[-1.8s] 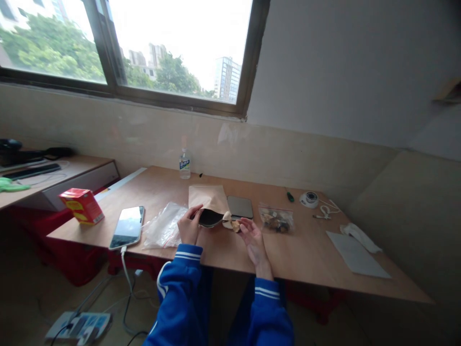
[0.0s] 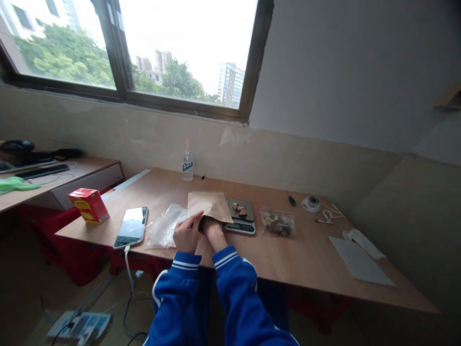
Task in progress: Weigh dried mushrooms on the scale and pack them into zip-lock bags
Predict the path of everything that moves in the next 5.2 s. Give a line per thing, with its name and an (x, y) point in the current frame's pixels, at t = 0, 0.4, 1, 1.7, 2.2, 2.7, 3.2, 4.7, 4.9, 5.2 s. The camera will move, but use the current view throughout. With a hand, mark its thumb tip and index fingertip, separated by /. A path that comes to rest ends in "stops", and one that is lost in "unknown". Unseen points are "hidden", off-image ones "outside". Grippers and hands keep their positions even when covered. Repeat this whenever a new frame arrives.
handful of dried mushroom slices: hidden hidden hidden (217, 231) (241, 211) (246, 212) (238, 211) hidden hidden hidden
right hand: (197, 216)/(192, 206) (206, 217)/(200, 216) (204, 227)/(203, 220) (222, 231)/(216, 226) (240, 212)/(237, 208) (248, 211)/(245, 207) (244, 211)/(241, 207) (199, 225)/(195, 225) (200, 224)/(196, 223) (206, 230)/(202, 232)

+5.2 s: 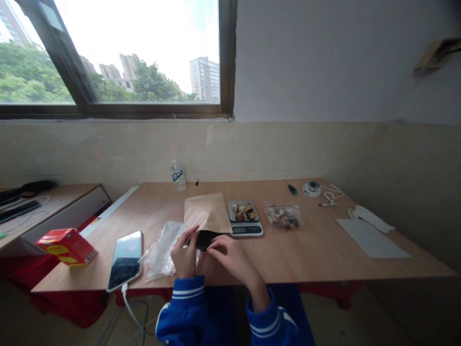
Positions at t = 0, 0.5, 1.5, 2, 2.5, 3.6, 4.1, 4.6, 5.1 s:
handful of dried mushroom slices: (218, 249) (242, 205) hidden hidden hidden hidden hidden hidden hidden
handful of dried mushroom slices: hidden hidden hidden hidden (219, 244) (244, 208) hidden hidden hidden
right hand: (211, 249)/(206, 251) (243, 201)/(242, 201) (196, 235)/(195, 231) unknown

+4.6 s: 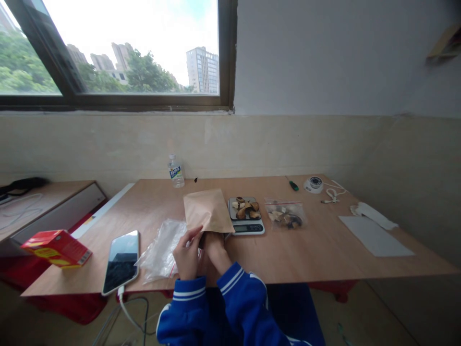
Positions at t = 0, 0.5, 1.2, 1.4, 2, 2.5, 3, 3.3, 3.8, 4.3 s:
handful of dried mushroom slices: hidden hidden (208, 243) (230, 238) (259, 216) (280, 221) (255, 213) (258, 210) (258, 212) hidden
right hand: (196, 230)/(192, 225) (201, 232)/(198, 228) (206, 243)/(199, 237) (228, 240)/(226, 230) (255, 215)/(258, 211) (272, 215)/(277, 214) (249, 209)/(256, 207) (255, 209)/(258, 209) (264, 215)/(260, 213) (209, 243)/(201, 234)

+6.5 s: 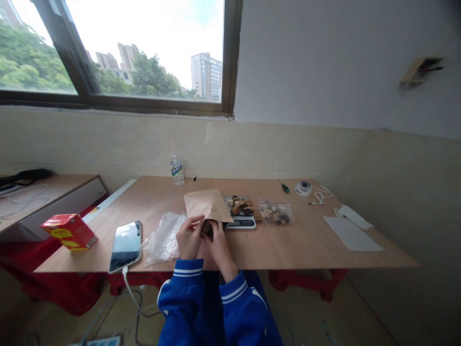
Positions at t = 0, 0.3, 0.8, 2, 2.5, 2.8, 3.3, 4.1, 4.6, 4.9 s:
brown kraft paper pouch: (207, 206) (207, 206) (206, 203) (206, 203) (205, 203) (206, 204) (206, 204) (202, 195) stops
brown dried mushroom slice: (259, 219) (259, 219) (259, 219) (259, 219) (264, 216) (243, 195) hidden hidden hidden hidden
left hand: (203, 220)/(203, 218) (204, 221)/(204, 218) (202, 221)/(201, 217) (200, 221)/(199, 218) (200, 221)/(199, 219) (200, 221)/(199, 219) (201, 221)/(200, 219) (188, 204)/(186, 201) (190, 233)/(191, 228) (189, 234)/(193, 231)
right hand: (204, 232)/(204, 219) (205, 235)/(209, 220) (220, 229)/(214, 226) (264, 221)/(261, 217) (261, 214)/(260, 213) (241, 196)/(238, 195) (258, 212)/(254, 211) (267, 229)/(262, 227) (256, 211)/(252, 209) (240, 191)/(240, 198)

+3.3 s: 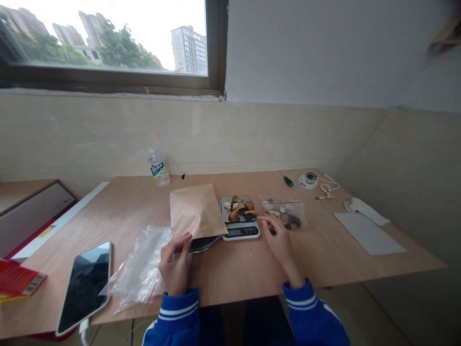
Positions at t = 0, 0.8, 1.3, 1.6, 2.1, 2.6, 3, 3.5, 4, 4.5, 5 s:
brown kraft paper pouch: (197, 213) (190, 201) (185, 202) stops
clear zip-lock bag with red seal: hidden hidden (177, 256) (177, 256) (172, 261) (201, 238) (214, 233) (223, 268) (218, 251) (203, 250) (209, 254)
small round dried mushroom piece: hidden hidden hidden (237, 198) (255, 196) stops
bunch of dried mushroom slices: hidden hidden hidden hidden hidden (246, 220) (246, 220) (246, 220) (246, 220) (246, 215) (235, 220)
left hand: (190, 240)/(188, 237) (170, 219)/(169, 214) (178, 255)/(179, 245) (175, 259)/(181, 251) (162, 267)/(164, 259) (204, 262)/(204, 239) (227, 272)/(231, 247) (230, 271)/(229, 247) (202, 256)/(197, 234) (192, 256)/(185, 234) (199, 252)/(192, 233)
right hand: (264, 221)/(259, 219) (275, 239)/(268, 235) (261, 219)/(255, 215) (239, 192)/(238, 199) (268, 199)/(261, 203) (219, 276)/(211, 260) (232, 268)/(224, 247) (229, 268)/(229, 272) (258, 250)/(250, 247) (250, 220)/(248, 213) (231, 212)/(231, 209)

